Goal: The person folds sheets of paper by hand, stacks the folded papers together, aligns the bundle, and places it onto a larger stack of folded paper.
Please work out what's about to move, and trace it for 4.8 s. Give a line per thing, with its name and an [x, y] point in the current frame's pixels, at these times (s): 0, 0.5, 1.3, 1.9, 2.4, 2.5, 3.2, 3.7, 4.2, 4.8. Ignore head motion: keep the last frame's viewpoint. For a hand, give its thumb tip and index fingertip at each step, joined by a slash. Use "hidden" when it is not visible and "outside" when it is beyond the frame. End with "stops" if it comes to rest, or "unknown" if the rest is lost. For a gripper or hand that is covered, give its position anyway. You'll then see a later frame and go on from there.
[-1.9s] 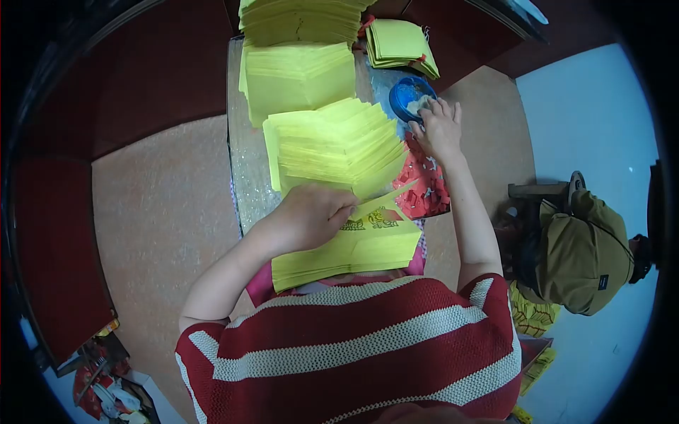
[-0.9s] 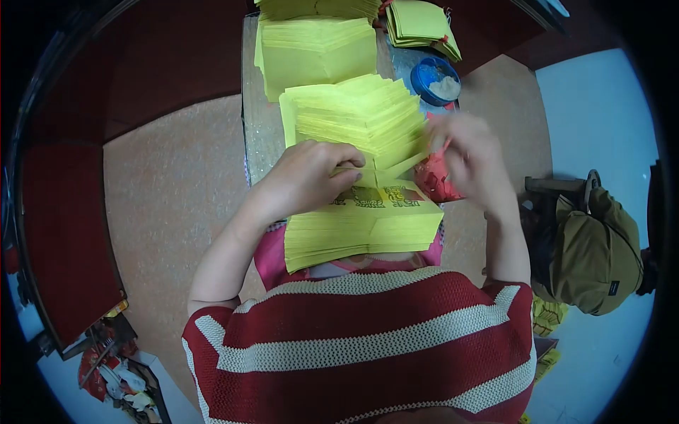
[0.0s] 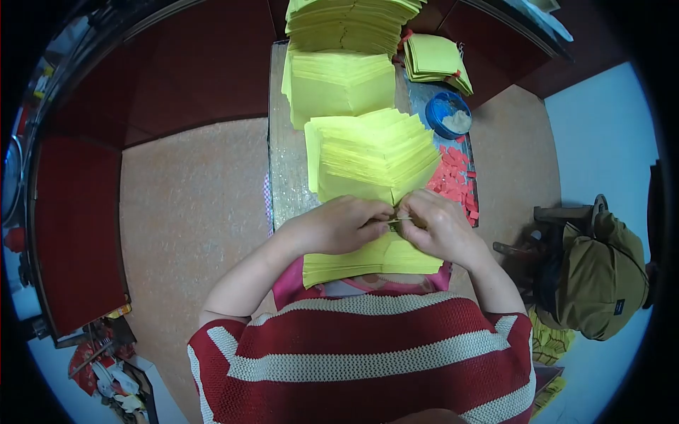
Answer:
yellow printed paper sheets: [390, 225] [393, 216] [399, 219] [393, 227] [391, 208] [393, 230] [395, 219] [391, 224] [390, 206] [394, 229]
left hand: [386, 230]/[390, 215] [383, 213]/[389, 216] [389, 210]/[389, 200] [385, 227]/[388, 225] [385, 190]/[384, 183] [382, 218]/[387, 205] [390, 220]/[388, 221] [383, 226]/[385, 220] [387, 207]/[385, 203] [389, 229]/[387, 228]
right hand: [405, 223]/[407, 214] [418, 236]/[420, 231] [407, 225]/[410, 212] [418, 225]/[422, 226] [403, 257]/[405, 246] [405, 234]/[406, 226] [413, 241]/[411, 231] [407, 239]/[414, 239] [405, 255]/[403, 243] [408, 226]/[415, 226]

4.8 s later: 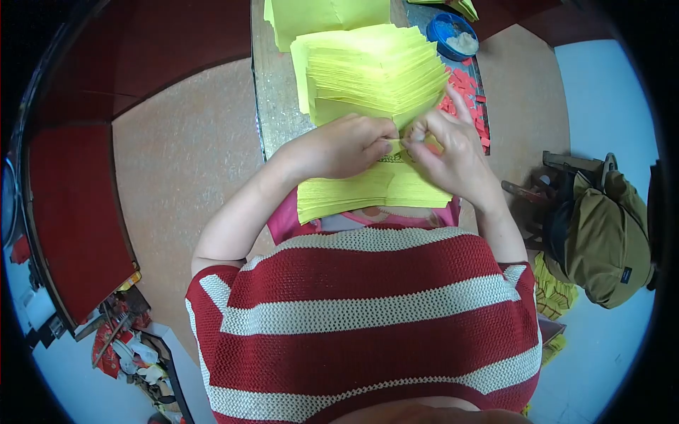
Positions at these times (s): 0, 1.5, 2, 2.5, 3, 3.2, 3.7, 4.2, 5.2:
yellow printed paper sheets: [397, 145] [396, 143] [402, 140] [392, 146] [394, 125] [399, 147] stops
left hand: [391, 145]/[389, 145] [391, 144]/[394, 133] [390, 138]/[386, 141] [379, 146]/[381, 141] [387, 116]/[384, 115] [388, 125]/[387, 112] [391, 148]/[392, 144] stops
right hand: [413, 141]/[421, 141] [410, 147]/[412, 143] [432, 158]/[422, 147] [412, 169]/[415, 166] [409, 181]/[408, 169] [410, 159]/[411, 147] [414, 141]/[422, 139] [410, 148]/[413, 145] [407, 168]/[409, 166]

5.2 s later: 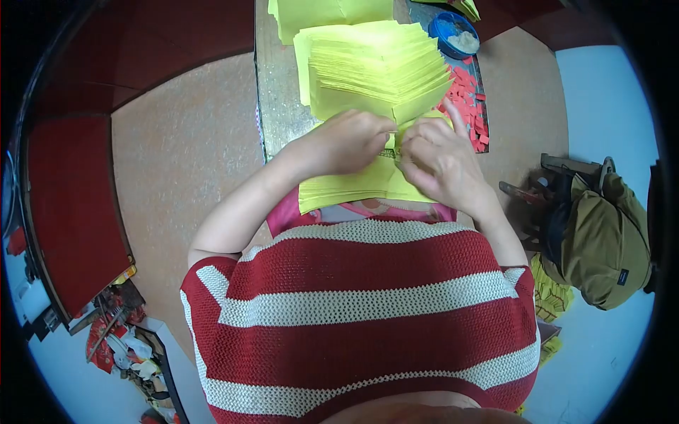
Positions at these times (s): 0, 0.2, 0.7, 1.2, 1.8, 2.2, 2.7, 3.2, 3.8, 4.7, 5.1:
left hand: [387, 140]/[392, 134] [393, 143]/[395, 138] [391, 123]/[397, 115] [393, 138]/[397, 135] [389, 135]/[395, 131] [393, 138]/[392, 139] [384, 138]/[386, 132] [393, 133]/[389, 134] [386, 139]/[389, 136] [386, 136]/[391, 132] [394, 134]/[393, 135]
right hand: [407, 159]/[409, 156] [418, 143]/[427, 142] [413, 143]/[415, 134] [415, 134]/[424, 133] [408, 156]/[413, 156] [424, 139]/[427, 137] [407, 156]/[414, 153] [432, 142]/[434, 137] [423, 159]/[430, 158] [417, 156]/[425, 155] [432, 142]/[431, 132]

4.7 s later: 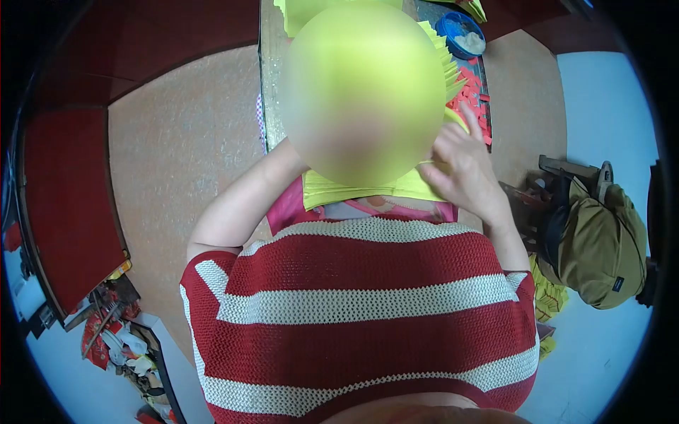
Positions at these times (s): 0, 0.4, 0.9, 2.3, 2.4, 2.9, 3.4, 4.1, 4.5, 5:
yellow printed paper sheets: hidden hidden hidden [407, 133] [406, 133] [407, 113] [405, 134] [405, 110] [402, 137] [407, 141]
left hand: [395, 135]/[398, 131] [403, 134]/[401, 134] [391, 134]/[391, 133] [397, 141]/[404, 130] [398, 137]/[402, 132] [397, 103]/[396, 100] [395, 136]/[396, 130] [392, 91]/[392, 86] [395, 142]/[396, 134] [398, 145]/[396, 140]
right hand: [425, 156]/[433, 156] [442, 143]/[442, 134] [412, 164]/[416, 160] [424, 164]/[427, 161] [432, 159]/[438, 159] [418, 172]/[419, 155] [419, 157]/[425, 154] [410, 182]/[411, 160] [416, 156]/[420, 153] [421, 145]/[428, 139]

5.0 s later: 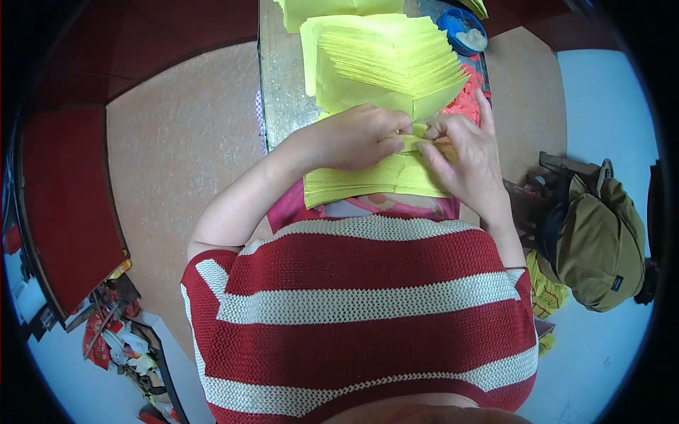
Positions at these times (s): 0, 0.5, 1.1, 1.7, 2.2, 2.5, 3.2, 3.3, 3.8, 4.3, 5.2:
yellow printed paper sheets: [412, 138] [409, 108] [414, 139] [420, 129] [423, 126] [423, 111] [408, 101] [408, 102] [407, 131] [413, 118] [408, 131]
left hand: [402, 142]/[399, 137] [404, 79]/[408, 71] [405, 138]/[406, 137] [406, 137]/[402, 140] [407, 133]/[403, 136] [410, 124]/[408, 125] [402, 87]/[396, 80] [402, 74]/[394, 60] [399, 130]/[402, 124] [403, 123]/[401, 122] [399, 138]/[401, 132]
right hand: [426, 142]/[433, 136] [422, 171]/[419, 157] [440, 145]/[447, 145] [472, 58]/[477, 43] [472, 57]/[474, 47] [469, 55]/[474, 43] [419, 172]/[412, 158] [423, 178]/[416, 161] [426, 155]/[432, 150] [430, 166]/[429, 148] [428, 127]/[435, 127]

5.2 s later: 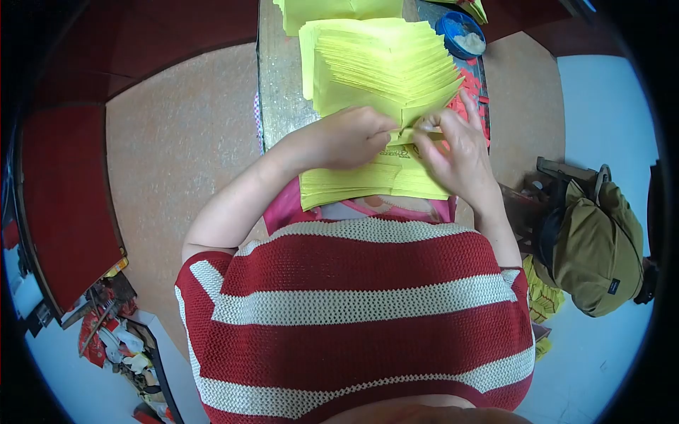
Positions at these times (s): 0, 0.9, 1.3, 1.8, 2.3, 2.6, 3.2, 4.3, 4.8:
left hand: [393, 143]/[395, 136] [393, 138]/[395, 127] [396, 142]/[395, 145] [397, 102]/[400, 92] [399, 141]/[399, 142] [399, 123]/[399, 124] [396, 141]/[395, 139] [399, 144]/[400, 142] [396, 139]/[399, 135]
right hand: [422, 132]/[429, 132] [416, 137]/[420, 126] [424, 142]/[431, 142] [416, 159]/[417, 145] [426, 143]/[435, 142] [426, 173]/[424, 160] [428, 152]/[436, 151] [422, 141]/[431, 138] [421, 145]/[426, 140]

